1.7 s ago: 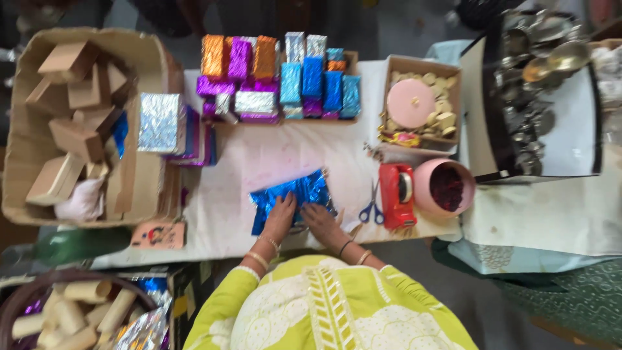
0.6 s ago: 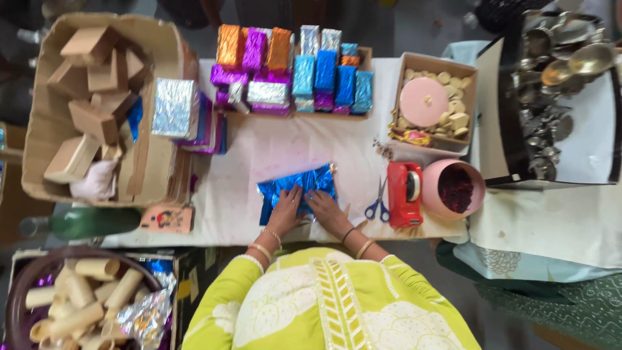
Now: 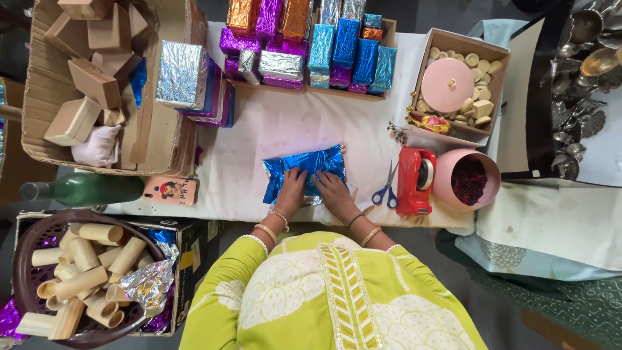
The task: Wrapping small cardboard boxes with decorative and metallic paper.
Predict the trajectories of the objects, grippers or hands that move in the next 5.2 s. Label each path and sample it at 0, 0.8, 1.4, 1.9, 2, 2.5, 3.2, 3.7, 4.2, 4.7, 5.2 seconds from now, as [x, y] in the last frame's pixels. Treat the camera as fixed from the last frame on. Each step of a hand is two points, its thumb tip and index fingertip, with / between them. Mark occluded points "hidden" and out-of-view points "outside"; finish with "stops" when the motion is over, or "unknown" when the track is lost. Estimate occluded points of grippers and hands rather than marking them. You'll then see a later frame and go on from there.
left hand: [301, 186]/[306, 171] [304, 190]/[309, 166] [309, 193]/[312, 173] [315, 194]/[311, 175] [312, 192]/[310, 173] [302, 182]/[310, 165] [306, 172]/[313, 155] [306, 174]/[312, 154] stops
right hand: [322, 193]/[313, 175] [322, 194]/[314, 176] [353, 197]/[348, 186] [435, 196]/[437, 197] [427, 197]/[430, 199] [425, 200]/[428, 200] [427, 213]/[436, 212] [423, 215]/[425, 216] [419, 218]/[419, 218] [335, 171]/[337, 169] [314, 151]/[317, 150]

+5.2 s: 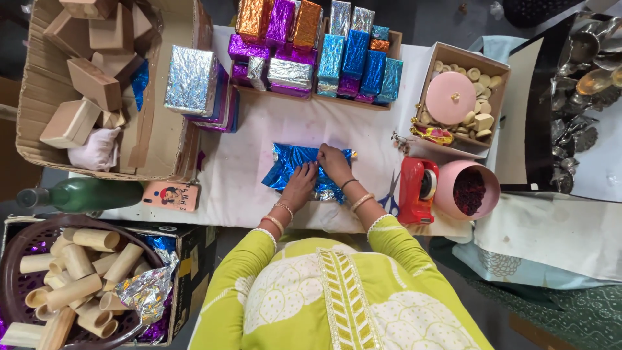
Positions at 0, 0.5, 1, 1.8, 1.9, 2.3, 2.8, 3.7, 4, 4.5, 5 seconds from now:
left hand: [310, 183]/[316, 162] [309, 182]/[316, 162] [308, 184]/[317, 162] [306, 184]/[313, 167] [306, 184]/[313, 166] [308, 187]/[315, 169] [307, 188]/[314, 170] [308, 193]/[313, 173] [297, 172]/[291, 163] [275, 170]/[272, 165] [287, 185]/[286, 186]
right hand: [318, 156]/[321, 155] [319, 160]/[327, 150] [344, 179]/[355, 169] [338, 183]/[331, 169] [331, 180]/[321, 164] [329, 185]/[321, 168] [332, 190]/[323, 172] [327, 180]/[315, 167] [327, 185]/[314, 171] [326, 187]/[313, 175] [326, 189]/[311, 177]

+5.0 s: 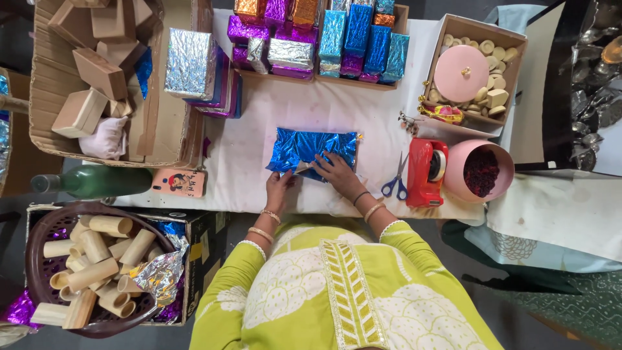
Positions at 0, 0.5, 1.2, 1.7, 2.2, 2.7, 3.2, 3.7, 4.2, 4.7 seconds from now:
left hand: [290, 171]/[290, 171] [288, 165]/[285, 166] [303, 179]/[307, 171] [304, 179]/[306, 174] [303, 181]/[307, 173] [306, 177]/[310, 171] [311, 174]/[320, 161] [311, 173]/[322, 161] [312, 173]/[322, 161] [309, 168]/[317, 148]
right hand: [328, 173]/[313, 162] [323, 175]/[317, 168] [321, 177]/[319, 172] [322, 176]/[318, 171] [324, 178]/[318, 173] [325, 178]/[319, 172] [327, 180]/[321, 171] [344, 162]/[353, 150] [330, 164]/[325, 155] [333, 164]/[324, 151]

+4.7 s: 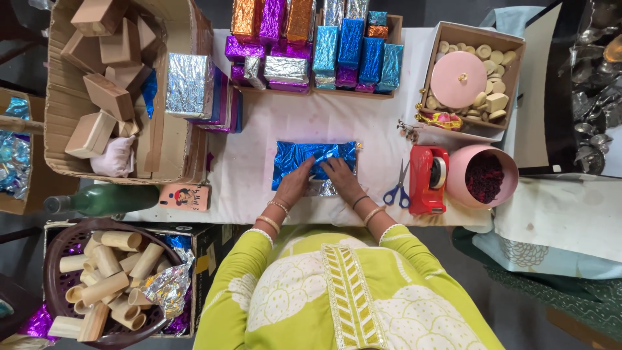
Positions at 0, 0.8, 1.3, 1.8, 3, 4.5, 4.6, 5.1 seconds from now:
left hand: [307, 180]/[314, 160] [304, 177]/[316, 158] [307, 173]/[314, 154] [307, 175]/[316, 151] [306, 171]/[311, 144] [303, 169]/[314, 151] [304, 170]/[311, 150] [301, 179]/[301, 149]
right hand: [331, 174]/[321, 162] [330, 176]/[320, 164] [329, 174]/[324, 161] [330, 175]/[322, 153] [331, 168]/[323, 144] [326, 174]/[318, 159] stops

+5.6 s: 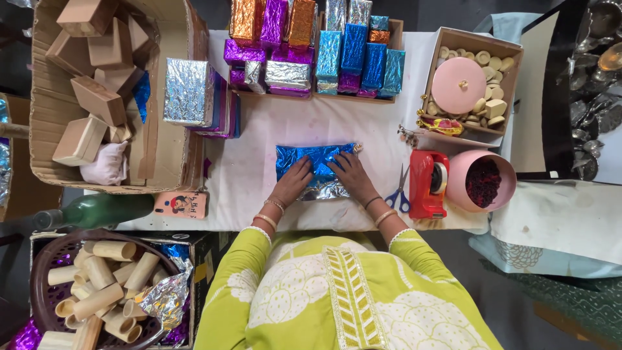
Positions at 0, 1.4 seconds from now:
left hand: [304, 181]/[310, 172] [310, 176]/[324, 164]
right hand: [338, 178]/[328, 162] [336, 192]/[329, 182]

